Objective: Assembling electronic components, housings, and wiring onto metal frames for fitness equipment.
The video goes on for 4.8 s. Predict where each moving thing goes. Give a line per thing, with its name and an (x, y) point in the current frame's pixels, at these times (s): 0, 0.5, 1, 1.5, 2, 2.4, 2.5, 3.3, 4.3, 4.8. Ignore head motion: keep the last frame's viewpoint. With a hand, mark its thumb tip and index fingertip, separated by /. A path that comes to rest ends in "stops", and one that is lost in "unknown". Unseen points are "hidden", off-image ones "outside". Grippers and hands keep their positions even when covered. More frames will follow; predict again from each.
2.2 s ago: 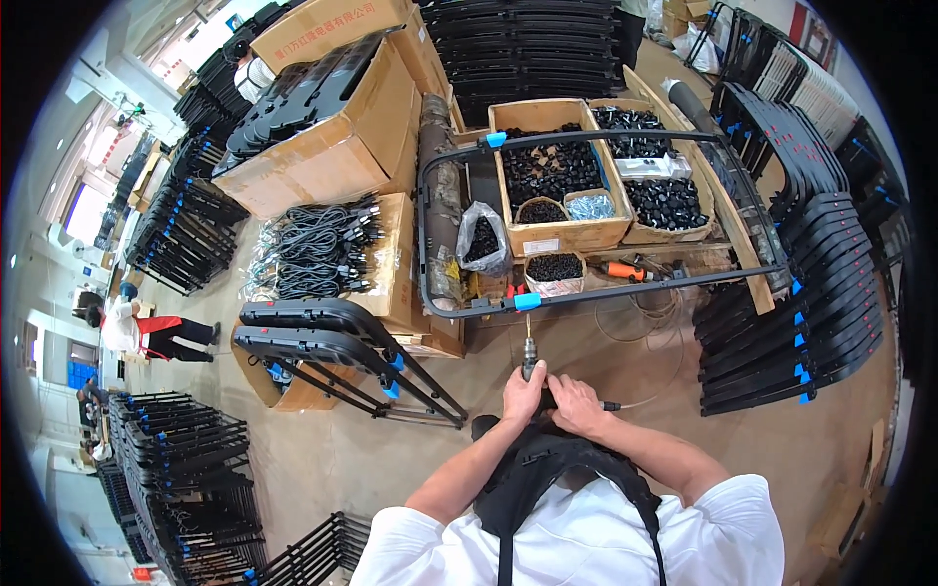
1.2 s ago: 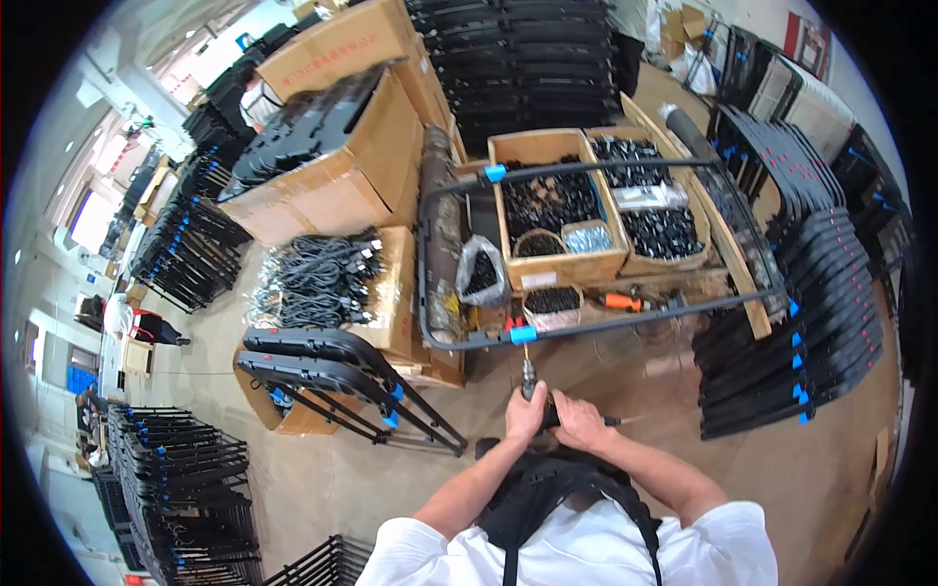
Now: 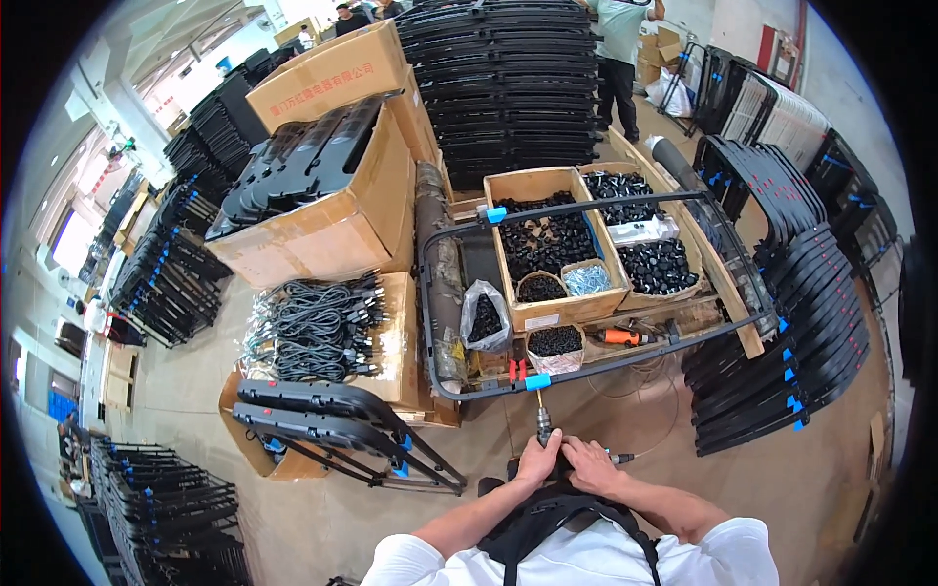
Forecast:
pneumatic screwdriver: (548, 439) (618, 427) (684, 336) stops
black threaded knob: hidden hidden hidden (655, 246) (692, 189) (692, 193) stops
black threaded knob: hidden hidden hidden hidden hidden (729, 284) (737, 288) (766, 324) (765, 322) (764, 339)
left hand: (557, 431)/(546, 443) (603, 429)/(595, 429) (635, 280)/(638, 273) (660, 246)/(659, 244) (696, 191)/(692, 188) stops
right hand: (574, 471)/(565, 450) (620, 464)/(628, 434) (691, 359)/(698, 339) (716, 374)/(717, 376) (673, 291)/(672, 287) (730, 287)/(725, 280) (737, 292)/(732, 285) (766, 332)/(767, 321) (761, 319)/(774, 326) (771, 347)/(774, 346)

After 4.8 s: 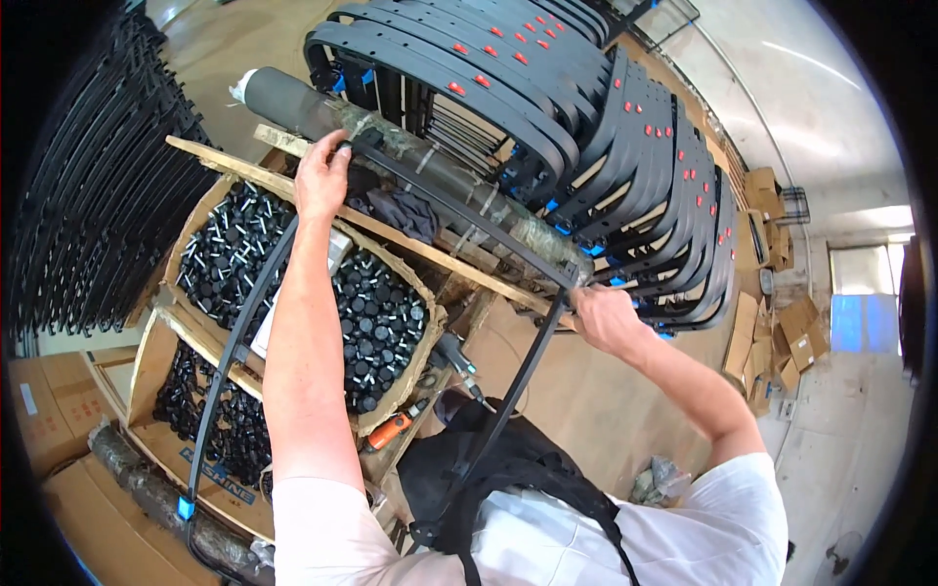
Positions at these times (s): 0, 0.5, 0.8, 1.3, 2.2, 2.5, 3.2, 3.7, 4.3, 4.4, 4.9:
black U-shaped metal frame with blue clips: (384, 359) (360, 355) (354, 359) (347, 365) (356, 388) (352, 407) (352, 407) (352, 407) (352, 407) (352, 407) (336, 405)
black threaded knob: hidden hidden hidden hidden hidden (212, 249) (318, 486) (356, 492) (365, 530) (371, 529) (449, 508)
black threaded knob: hidden hidden hidden hidden hidden hidden (244, 242) (210, 374) (210, 362) (211, 360) (187, 360)
left hand: (340, 151)/(338, 136) (347, 156)/(308, 127) (335, 147)/(298, 125) (360, 149)/(338, 161) (253, 255)/(242, 243) (217, 257)/(208, 249) (324, 489)/(309, 471) (367, 500)/(352, 479) (374, 535)/(358, 518) (380, 536)/(364, 520) (459, 513)/(443, 499)
right hand: (590, 315)/(594, 308) (560, 312)/(579, 304) (556, 305)/(576, 304) (559, 304)/(578, 301) (523, 275)/(549, 278) (360, 248)/(379, 239) (247, 244)/(248, 238) (214, 373)/(204, 365) (201, 366)/(201, 344) (202, 368)/(203, 340) (185, 359)/(182, 345)

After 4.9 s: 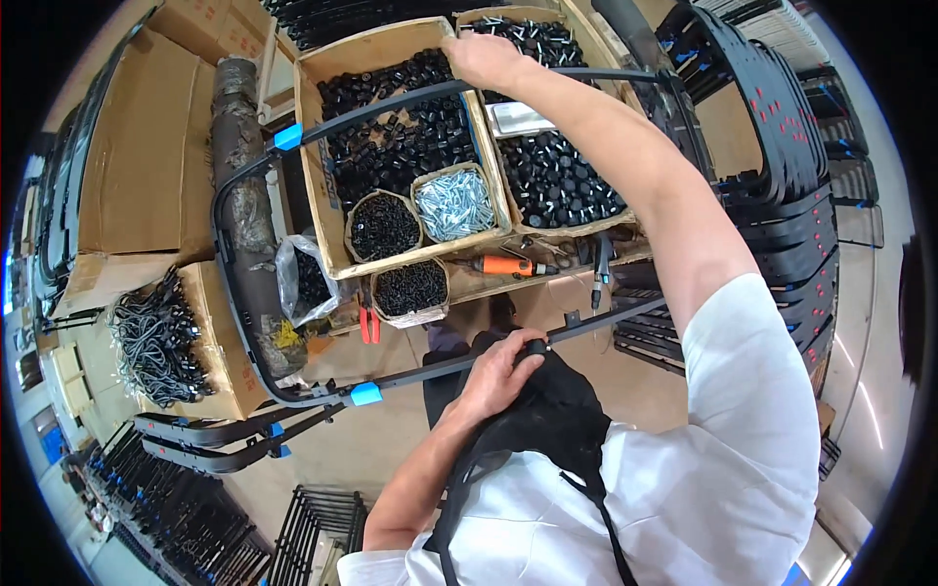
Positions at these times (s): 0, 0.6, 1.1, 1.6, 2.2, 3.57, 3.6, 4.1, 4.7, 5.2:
black U-shaped metal frame with blue clips: (462, 227) (457, 223) (458, 223) (462, 221) (458, 219) (447, 212) (447, 216) (442, 204) (463, 191) (469, 204)
black threaded knob: (535, 349) (547, 343) (553, 341) hidden hidden hidden hidden hidden hidden hidden
black threaded knob: (451, 59) (459, 65) (471, 69) hidden hidden hidden hidden hidden hidden hidden
black power cord with white and green leads: hidden hidden hidden hidden hidden hidden hidden (146, 329) (98, 376) (343, 360)
left hand: (539, 361)/(538, 337) (553, 360)/(569, 339) (557, 343)/(563, 331) (567, 349)/(569, 336) (577, 352)/(575, 325) (564, 350)/(570, 317) (556, 355)/(569, 316) (138, 324)/(148, 334) (98, 367)/(104, 352) (353, 392)/(358, 385)
right hand: (457, 54)/(456, 49) (475, 73)/(467, 59) (472, 62)/(494, 59) (488, 83)/(495, 62) (500, 67)/(502, 63) (482, 81)/(483, 63) (487, 90)/(486, 72) (567, 335)/(581, 321) (601, 346)/(609, 325) (586, 337)/(592, 335)

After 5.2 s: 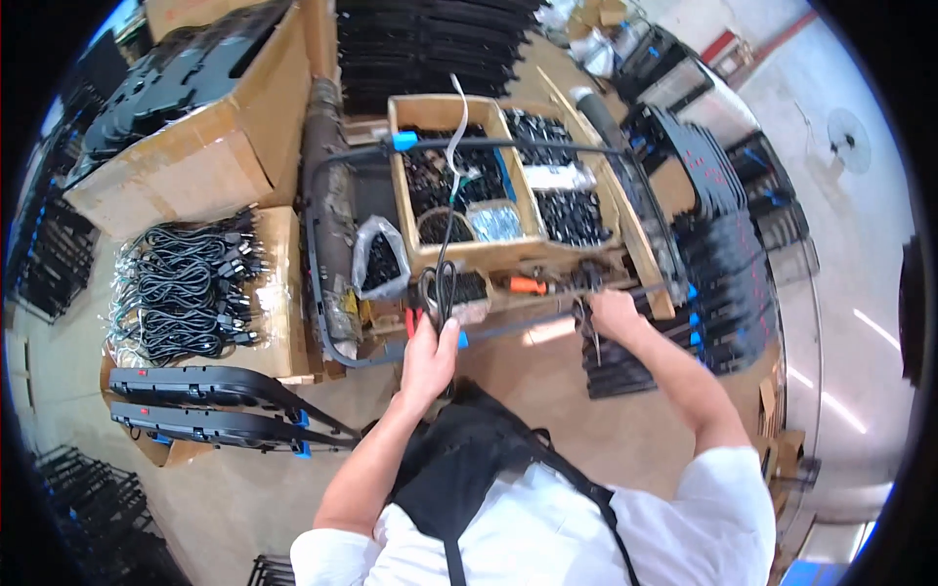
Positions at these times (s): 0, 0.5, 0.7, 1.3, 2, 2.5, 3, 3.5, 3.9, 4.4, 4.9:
black power cord with white and green leads: (443, 293) (462, 299) (465, 299) (492, 308) (493, 362) (555, 376) (512, 419) (447, 416) (429, 405) (410, 404) (408, 407)
left hand: (449, 322)/(446, 324) (471, 324)/(457, 322) (472, 327)/(459, 322) (495, 335)/(498, 341) (474, 405)/(462, 407) (504, 343)/(506, 362) (466, 389)/(465, 378) (412, 389)/(426, 381) (405, 383)/(413, 375) (396, 386)/(407, 384) (393, 389)/(406, 386)
right hand: (600, 314)/(603, 314) (600, 311)/(604, 312) (594, 316)/(601, 308) (508, 234)/(492, 251) (572, 200)/(553, 207) (574, 344)/(553, 363) (514, 398)/(505, 401) (462, 408)/(454, 409) (429, 396)/(426, 397) (412, 387)/(408, 403) (412, 391)/(413, 405)

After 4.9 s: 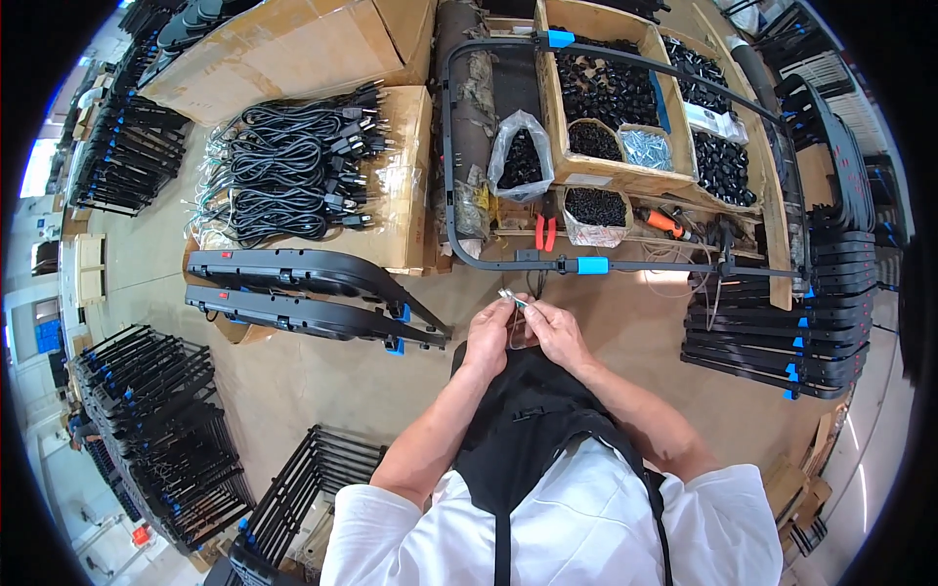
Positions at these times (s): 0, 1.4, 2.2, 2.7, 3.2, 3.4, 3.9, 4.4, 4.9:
black power cord with white and green leads: (522, 322) (519, 312) (511, 311) (508, 309) (505, 310) (507, 299) (502, 272) (503, 259) (499, 249)
left hand: (509, 299)/(524, 300) (503, 283)/(512, 286) (502, 282)/(509, 287) (514, 340)/(513, 326) (504, 338)/(514, 345) (503, 337)/(514, 336) (502, 315)/(509, 314) (504, 291)/(512, 290) (509, 280)/(518, 283)
right hand: (531, 307)/(527, 322) (523, 329)/(525, 339) (515, 324)/(513, 333) (507, 297)/(499, 310) (504, 247)/(512, 254) (517, 212)/(517, 225) (497, 164)/(500, 181) (482, 200)/(500, 216) (516, 166)/(514, 169)

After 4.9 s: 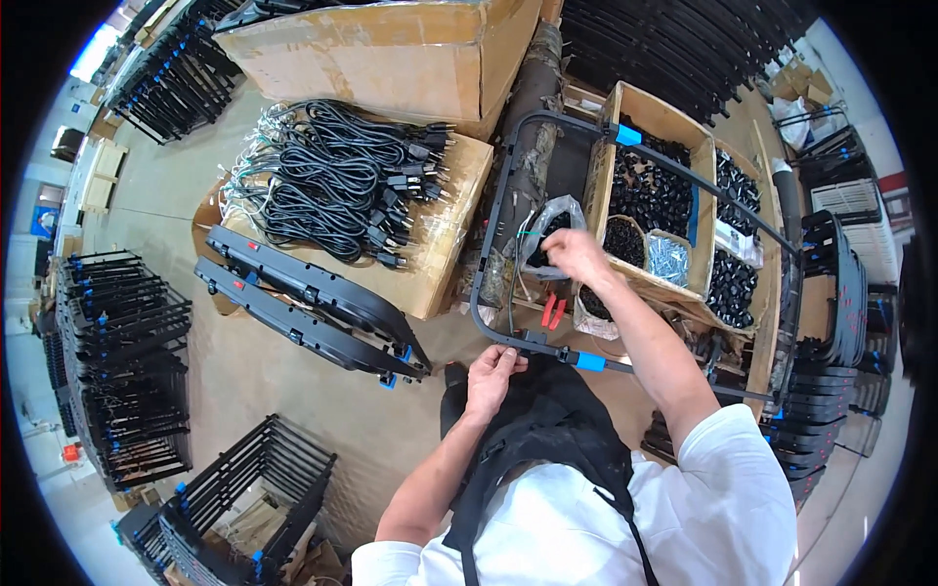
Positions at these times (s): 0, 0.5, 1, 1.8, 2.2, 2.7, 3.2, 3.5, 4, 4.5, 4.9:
black power cord with white and green leads: (511, 319) (515, 317) (515, 317) (512, 341) (505, 349) (507, 353) (496, 353) (502, 347) (500, 350) (497, 344) (498, 338)
small black plastic cord clip: hidden hidden (559, 247) (534, 366) (511, 348) (511, 348) (502, 351) (511, 349) (501, 359) (502, 351) hidden
left hand: (512, 350)/(519, 354) (516, 353)/(523, 356) (515, 351)/(523, 355) (510, 348)/(513, 346) (509, 346)/(503, 343) (505, 352)/(508, 354) stops
right hand: (551, 247)/(548, 248) (546, 256)/(549, 250) (559, 248)/(554, 244) (537, 371)/(535, 365) (518, 345)/(515, 342) (520, 353)/(516, 347) (507, 356)/(506, 347) (516, 359)/(519, 346) (510, 363)/(506, 356) (512, 359)/(508, 351) (552, 370)/(559, 353)

